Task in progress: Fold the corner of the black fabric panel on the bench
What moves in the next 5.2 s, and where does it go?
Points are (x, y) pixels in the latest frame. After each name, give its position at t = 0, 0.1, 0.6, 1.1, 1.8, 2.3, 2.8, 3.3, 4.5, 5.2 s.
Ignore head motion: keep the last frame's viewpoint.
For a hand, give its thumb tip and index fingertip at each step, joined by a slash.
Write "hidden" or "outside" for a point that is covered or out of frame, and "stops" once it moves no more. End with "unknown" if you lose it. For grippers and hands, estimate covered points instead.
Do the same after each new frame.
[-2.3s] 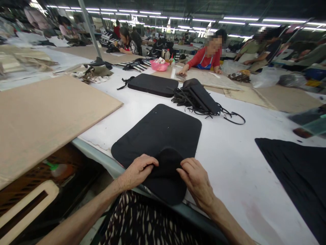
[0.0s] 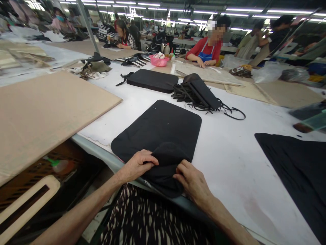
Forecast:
left hand: (154, 163)/(159, 168) (154, 163)/(159, 168) (158, 171)/(158, 168) (155, 159)/(158, 156) (158, 169)/(158, 167) (152, 158)/(159, 148) (150, 161)/(156, 168) (151, 163)/(157, 168) (157, 170)/(153, 170) (159, 165)/(151, 169)
right hand: (176, 173)/(179, 177) (176, 172)/(177, 175) (177, 165)/(178, 171) (179, 183)/(179, 179) (179, 164)/(182, 172) (181, 184)/(180, 179) (178, 183)/(181, 180) (180, 171)/(181, 180) (182, 171)/(181, 163) (181, 168)/(177, 168)

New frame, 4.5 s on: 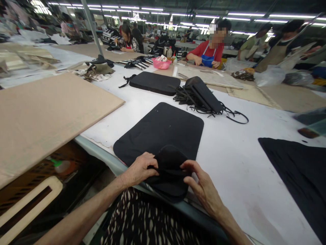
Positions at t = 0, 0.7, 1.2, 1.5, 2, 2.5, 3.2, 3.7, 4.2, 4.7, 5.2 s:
left hand: (159, 174)/(155, 173) (161, 169)/(153, 173) (158, 161)/(159, 165) (156, 159)/(161, 152) (155, 158)/(158, 145) (159, 169)/(163, 170) (158, 165)/(162, 167) (157, 163)/(160, 168) (160, 174)/(160, 169) (155, 163)/(161, 152) (153, 163)/(159, 170)
right hand: (184, 175)/(183, 167) (184, 173)/(179, 172) (189, 179)/(182, 173) (188, 174)/(181, 171) (181, 163)/(178, 164) (178, 159)/(177, 159) (187, 182)/(181, 183) (186, 173)/(183, 176) (175, 166)/(183, 174) (193, 171)/(191, 166) (181, 181)/(183, 186)

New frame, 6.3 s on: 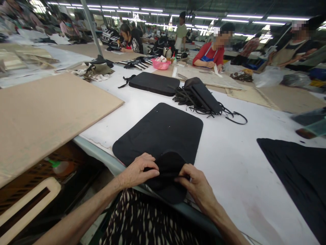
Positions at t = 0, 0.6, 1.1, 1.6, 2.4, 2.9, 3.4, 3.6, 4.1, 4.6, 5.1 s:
left hand: (161, 172)/(158, 176) (159, 171)/(156, 174) (155, 163)/(162, 155) (156, 166)/(160, 169) (156, 165)/(164, 163) (155, 163)/(158, 149) (154, 160)/(157, 145) (154, 161)/(160, 151) (151, 166)/(157, 172) (159, 174)/(157, 174) (157, 170)/(154, 172)
right hand: (181, 177)/(183, 181) (178, 171)/(178, 172) (190, 182)/(182, 180) (180, 166)/(181, 171) (197, 179)/(187, 168) (190, 184)/(183, 184) (189, 183)/(184, 185) (184, 175)/(185, 184) (184, 175)/(182, 182) (179, 170)/(181, 175) (175, 164)/(181, 171)

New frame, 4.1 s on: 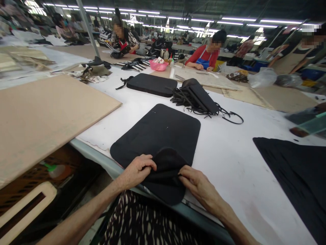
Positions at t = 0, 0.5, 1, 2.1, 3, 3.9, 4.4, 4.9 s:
left hand: (149, 167)/(155, 173) (157, 176)/(155, 176) (155, 171)/(152, 174) (152, 169)/(156, 173) (150, 165)/(158, 168) (151, 169)/(152, 171) (152, 162)/(155, 154) (152, 163)/(158, 158)
right hand: (182, 176)/(180, 183) (177, 171)/(179, 176) (173, 165)/(179, 172) (180, 176)/(180, 183) (180, 185)/(181, 190) (179, 180)/(182, 168) (182, 188)/(180, 188) (177, 181)/(178, 186)

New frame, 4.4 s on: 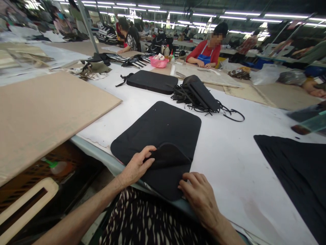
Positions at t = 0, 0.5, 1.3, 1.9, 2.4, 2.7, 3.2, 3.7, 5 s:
left hand: (152, 159)/(156, 151) (152, 160)/(158, 155) (158, 172)/(155, 173) (158, 172)/(155, 173) (157, 166)/(153, 173) (156, 162)/(150, 170) (155, 158)/(153, 164) (155, 161)/(153, 166) (156, 170)/(156, 170)
right hand: (182, 185)/(180, 184) (177, 177)/(179, 183) (177, 176)/(177, 173) (179, 170)/(175, 172) (180, 171)/(173, 172) (186, 176)/(179, 163) (189, 178)/(184, 167) (183, 180)/(180, 183) (180, 168)/(178, 170)

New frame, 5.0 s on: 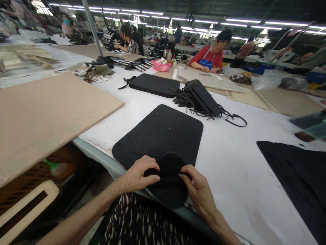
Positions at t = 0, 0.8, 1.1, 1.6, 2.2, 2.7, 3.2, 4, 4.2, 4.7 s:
left hand: (158, 175)/(158, 176) (155, 164)/(161, 153) (157, 171)/(161, 155) (157, 172)/(160, 177) (157, 169)/(161, 176) (156, 169)/(160, 176) (160, 181)/(159, 178) (154, 168)/(159, 174) (152, 171)/(157, 178) (160, 176)/(157, 177)
right hand: (183, 174)/(181, 176) (188, 176)/(180, 167) (182, 160)/(176, 156) (178, 152)/(172, 147) (178, 191)/(180, 194) (176, 188)/(178, 192) (179, 175)/(178, 182) (178, 188)/(178, 194) (180, 184)/(179, 192) (178, 176)/(180, 178)

